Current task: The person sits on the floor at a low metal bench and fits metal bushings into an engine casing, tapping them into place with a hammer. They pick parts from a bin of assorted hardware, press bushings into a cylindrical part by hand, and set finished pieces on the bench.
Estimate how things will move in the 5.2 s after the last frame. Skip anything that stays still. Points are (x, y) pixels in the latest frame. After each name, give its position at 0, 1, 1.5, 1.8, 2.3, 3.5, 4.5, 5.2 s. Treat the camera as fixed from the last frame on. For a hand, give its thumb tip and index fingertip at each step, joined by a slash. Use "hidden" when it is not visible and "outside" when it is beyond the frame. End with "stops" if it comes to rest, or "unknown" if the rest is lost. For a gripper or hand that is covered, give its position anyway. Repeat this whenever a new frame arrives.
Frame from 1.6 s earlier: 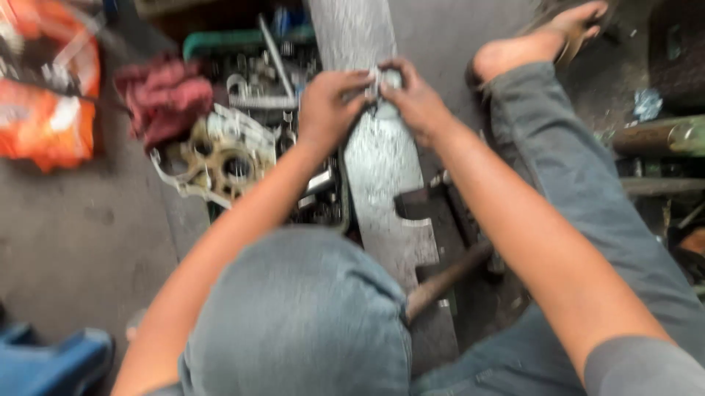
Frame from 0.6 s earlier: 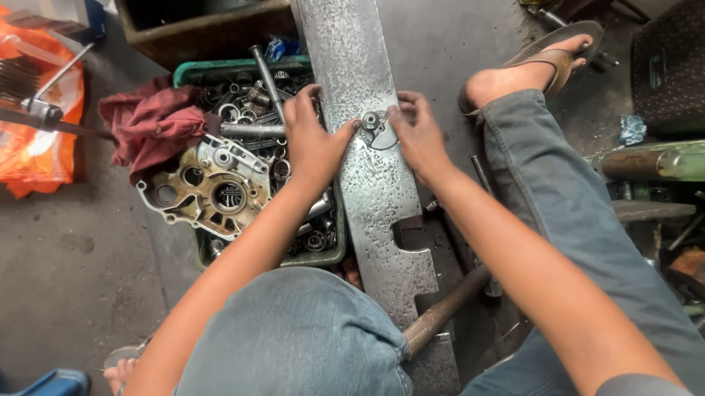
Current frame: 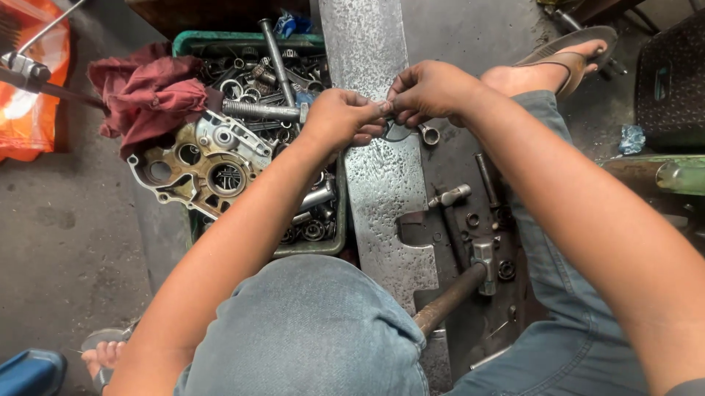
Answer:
round steel crank web with shaft: (394, 123) (393, 125) (426, 173) (428, 183) (395, 132) (405, 191) (402, 184) (401, 185)
small metal bushing: (387, 108) hidden hidden (443, 197) (409, 128) (418, 195) (417, 180) (413, 183)
left hand: (384, 104)/(379, 115) (357, 112)/(353, 120) (442, 205)/(430, 158) (435, 220)/(416, 182) (393, 168)/(379, 153) (407, 215)/(394, 192) (404, 200)/(386, 185) (401, 206)/(382, 185)
right hand: (391, 105)/(392, 104) (389, 118)/(378, 123) (453, 179)/(439, 177) (455, 188)/(445, 186) (499, 183)/(507, 188) (419, 208)/(426, 197) (417, 190)/(421, 177) (417, 199)/(419, 175)

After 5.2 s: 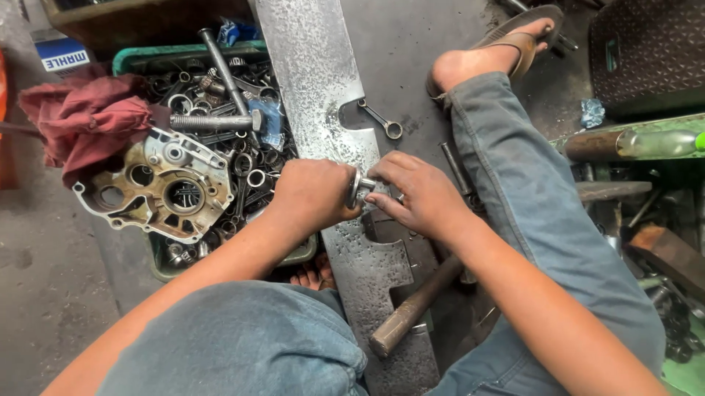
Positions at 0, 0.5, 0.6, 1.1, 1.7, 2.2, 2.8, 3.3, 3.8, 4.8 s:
round steel crank web with shaft: (357, 187) (357, 174) (360, 172) (371, 172) (358, 164) (361, 176) (358, 170) (352, 162) (353, 174) (347, 177)
small ball-peen hammer: (432, 210) (436, 202) (450, 183) (425, 200) (412, 184) (426, 175) (419, 183) (394, 181) (420, 173) (435, 198)
small metal bushing: (369, 184) (374, 171) (379, 168) (389, 171) (375, 161) (379, 172) (377, 166) (371, 154) (379, 117) (398, 28)
left hand: (360, 208)/(340, 189) (364, 207)/(336, 184) (360, 204)/(339, 180) (344, 177)/(344, 181) (351, 192)/(340, 179) (345, 179)/(335, 178) (365, 195)/(334, 177) (363, 194)/(331, 178) (361, 192)/(330, 182) (355, 184)/(355, 163)
right hand: (373, 200)/(373, 175) (427, 204)/(435, 201) (439, 190)/(437, 187) (418, 213)/(427, 191) (414, 205)/(425, 184) (421, 195)/(434, 172) (408, 198)/(420, 179) (402, 203)/(410, 184) (411, 188)/(425, 169) (422, 74)/(426, 72)

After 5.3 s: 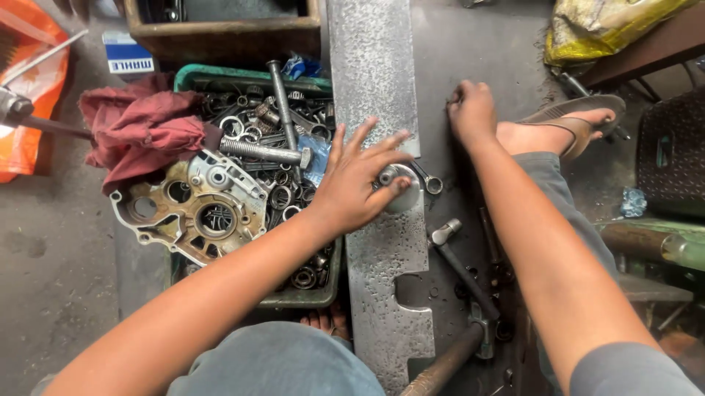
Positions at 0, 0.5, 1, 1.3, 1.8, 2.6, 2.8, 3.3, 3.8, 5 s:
small ball-peen hammer: (457, 262) (457, 262) (454, 256) (482, 250) (469, 282) (408, 295) (395, 280) (384, 270) (380, 272) (388, 256)
small metal bushing: (453, 100) (443, 262) (392, 254) (392, 254) (384, 254) hidden hidden hidden hidden hidden
left hand: (409, 186)/(409, 163) (383, 197)/(388, 179) (383, 265)/(390, 242) (382, 260)/(388, 233) (383, 257)/(379, 251) (323, 223)/(321, 221) (331, 249)/(328, 241) (323, 242)/(325, 233) (323, 239)/(329, 235) (334, 244)/(334, 248)
right hand: (455, 101)/(459, 93) (437, 232)/(437, 220) (443, 269)/(454, 246) (485, 261)/(492, 256) (473, 306)/(471, 284) (404, 315)/(408, 275) (396, 306)/(397, 268) (385, 291)/(393, 253) (380, 294)/(387, 256) (389, 271)/(399, 247)

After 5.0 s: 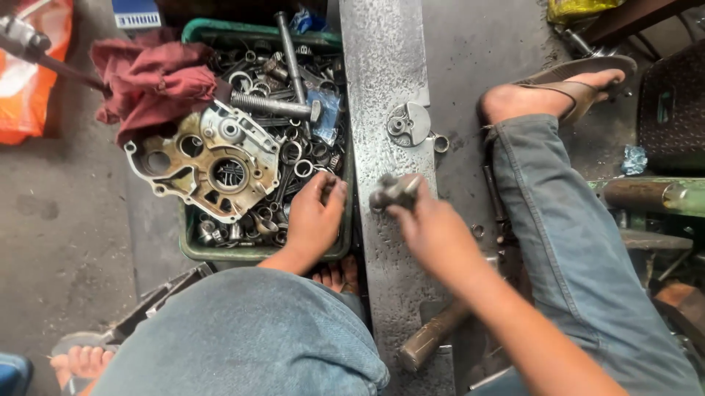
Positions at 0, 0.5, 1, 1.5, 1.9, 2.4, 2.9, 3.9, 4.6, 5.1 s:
small ball-peen hammer: (399, 196) (445, 214) (473, 231) stops
left hand: (346, 185)/(346, 190) (380, 215)/(381, 202) (374, 263)/(387, 221) (422, 126)/(432, 122) (399, 114)/(374, 111) (403, 123)/(413, 114) (401, 123)/(417, 109) (413, 137)/(422, 111) (385, 130)/(423, 97) (394, 153)/(431, 105)
right hand: (401, 205)/(411, 183) (445, 227)/(451, 198) (591, 292)/(594, 265) outside (474, 280)/(470, 273) (448, 308)/(449, 300) (448, 317)/(447, 306) (443, 322)/(437, 300) (445, 321)/(440, 298) (449, 318)/(441, 293)

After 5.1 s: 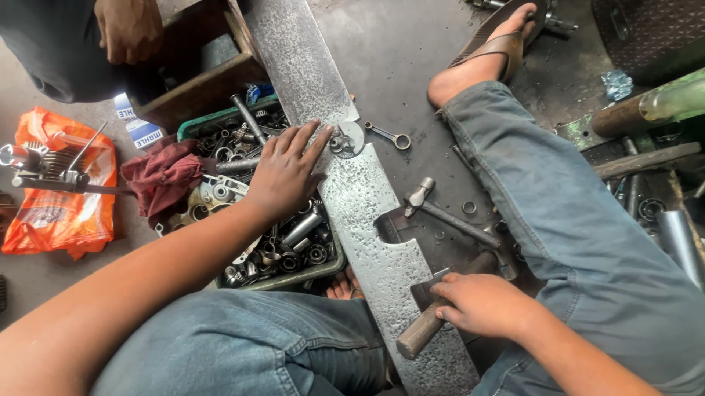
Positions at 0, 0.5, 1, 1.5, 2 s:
left hand: (323, 177)/(329, 127) (338, 150)/(346, 144) (385, 186)/(386, 192) (428, 217)/(421, 231) (445, 196)/(443, 187)
right hand: (440, 314)/(434, 291) (433, 310)/(435, 293) (450, 227)/(442, 231) (429, 228)/(426, 236) (474, 214)/(467, 197)

